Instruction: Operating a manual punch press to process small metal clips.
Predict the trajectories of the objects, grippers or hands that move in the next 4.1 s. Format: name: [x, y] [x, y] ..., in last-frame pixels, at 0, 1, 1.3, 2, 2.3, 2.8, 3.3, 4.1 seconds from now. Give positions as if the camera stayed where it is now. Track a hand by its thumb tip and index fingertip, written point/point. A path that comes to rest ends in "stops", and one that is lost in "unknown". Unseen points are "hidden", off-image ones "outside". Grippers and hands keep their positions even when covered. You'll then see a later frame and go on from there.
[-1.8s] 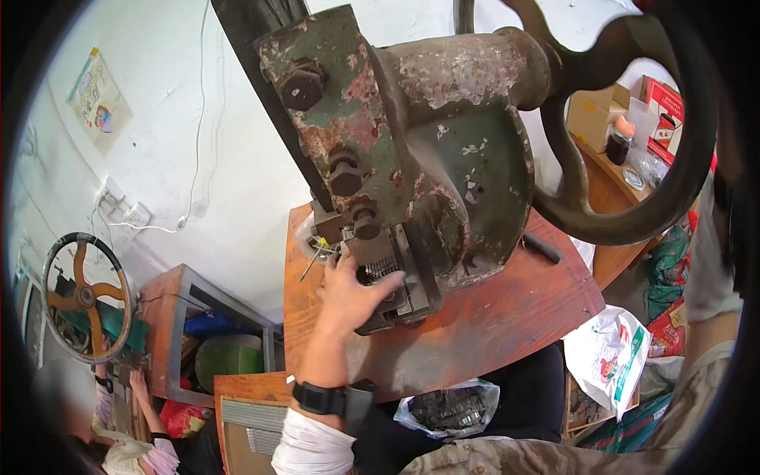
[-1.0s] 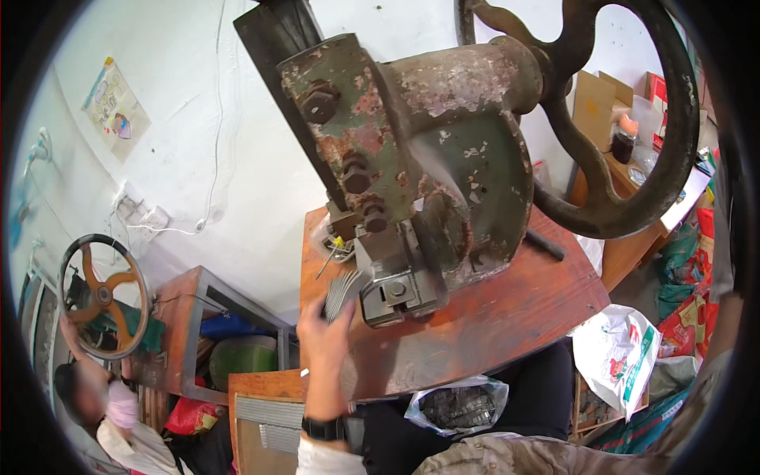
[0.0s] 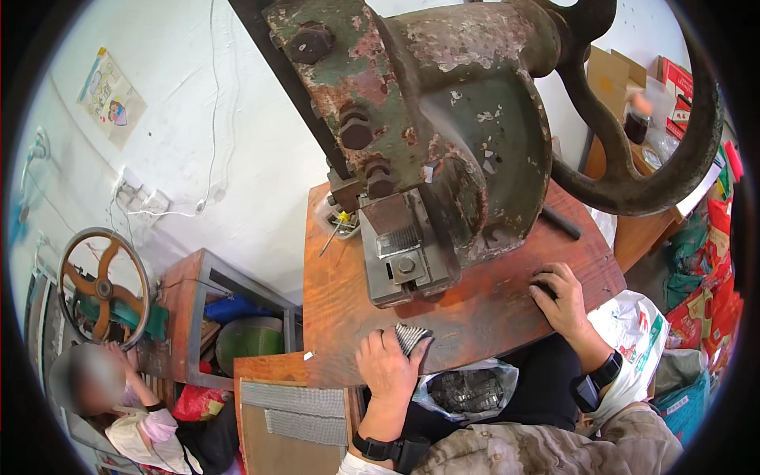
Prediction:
batch of small metal clips: [411, 337] [437, 406] hidden hidden hidden hidden hidden hidden
batch of small metal clips: hidden hidden [277, 417] [276, 420] [275, 419] [271, 421] [348, 284] [394, 245]
left hand: [425, 343]/[392, 328] [419, 392]/[439, 394] [311, 409]/[295, 408] [285, 424]/[274, 416] [284, 425]/[272, 416] [274, 424]/[268, 423] [349, 289]/[342, 280] [371, 240]/[373, 225]
right hand: [534, 290]/[536, 280] [530, 289]/[532, 281] [548, 285]/[549, 279] [560, 273]/[558, 270] [561, 274]/[560, 269] [560, 280]/[559, 274] [533, 294]/[535, 284] [514, 308]/[515, 296]

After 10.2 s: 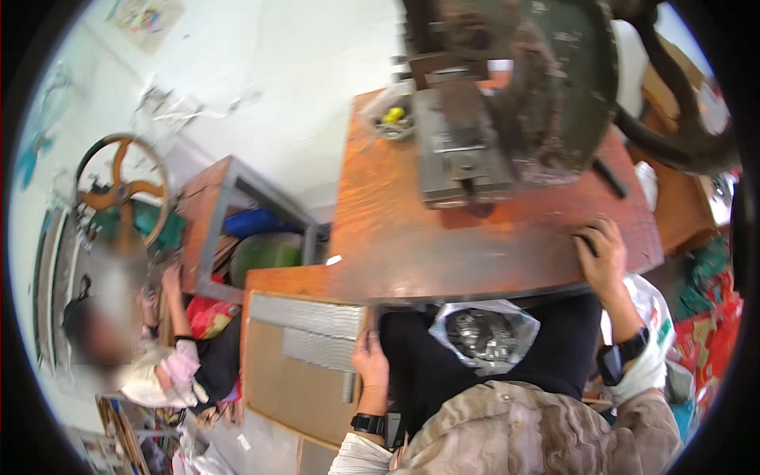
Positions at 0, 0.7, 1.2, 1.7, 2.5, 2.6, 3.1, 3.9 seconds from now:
batch of small metal clips: [292, 342] [292, 342] [292, 342] [305, 279] [443, 139] [453, 147] [453, 144] [459, 139]
left hand: [374, 332]/[369, 329] [299, 348]/[288, 338] [300, 351]/[287, 339] [312, 287]/[307, 270] [446, 144]/[425, 134] [450, 135]/[425, 126] [420, 141]/[421, 129] [436, 146]/[435, 124]
right hand: [581, 240]/[584, 234] [597, 234]/[596, 228] [595, 234]/[595, 229] [576, 244]/[579, 238] [570, 250]/[575, 238] [570, 250]/[575, 238] [570, 248]/[574, 236] [450, 159]/[471, 107]

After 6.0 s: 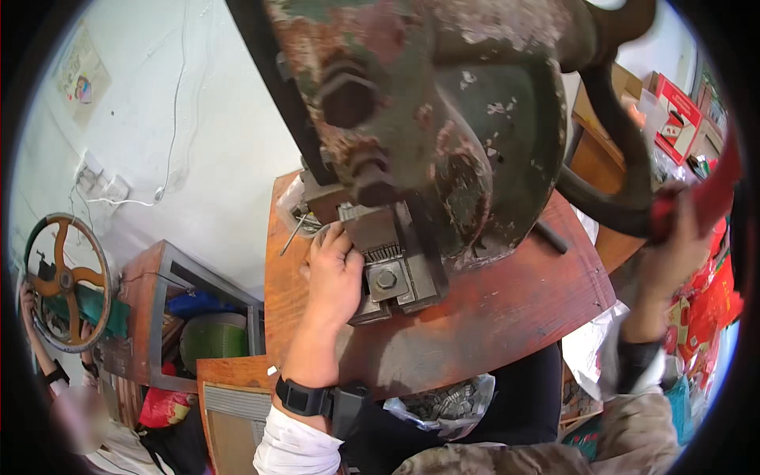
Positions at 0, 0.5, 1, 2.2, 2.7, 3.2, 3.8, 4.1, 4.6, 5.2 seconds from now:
batch of small metal clips: [381, 253] [377, 235] [324, 267] [317, 361] [359, 420] hidden hidden hidden hidden hidden
batch of small metal clips: hidden hidden hidden hidden [265, 430] [265, 430] [263, 431] [263, 429] [276, 376] [386, 250]
left hand: [355, 255]/[357, 234] [403, 239]/[360, 214] [334, 282]/[309, 270] [285, 346]/[315, 336] [337, 405]/[369, 401] [259, 429]/[249, 431] [274, 435]/[260, 424] [272, 434]/[257, 422] [282, 371]/[274, 353] [386, 217]/[358, 208]

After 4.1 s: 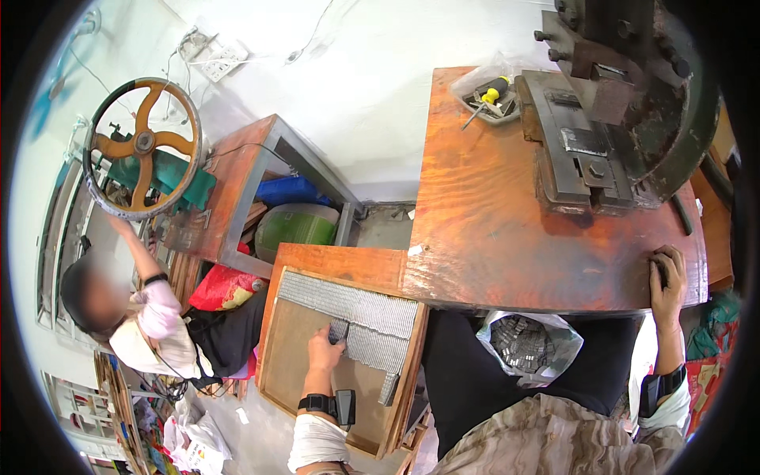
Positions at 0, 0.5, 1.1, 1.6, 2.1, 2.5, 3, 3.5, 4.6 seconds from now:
batch of small metal clips: [338, 332] [449, 255] [587, 153] [578, 150] [584, 144] [586, 144] [591, 142] [584, 150] [580, 152]
left hand: [342, 340]/[328, 325] [430, 259]/[420, 237] [580, 127]/[551, 111] [535, 137]/[539, 116] [541, 157]/[547, 121] [548, 145]/[548, 119] [551, 145]/[551, 118] [553, 150]/[556, 127] [553, 157]/[555, 141]
right hand: [657, 266]/[659, 260] [647, 275]/[651, 267] [641, 275]/[647, 264] [612, 208]/[626, 183] [575, 166]/[602, 129] [573, 165]/[596, 119] [578, 160]/[602, 119] unknown

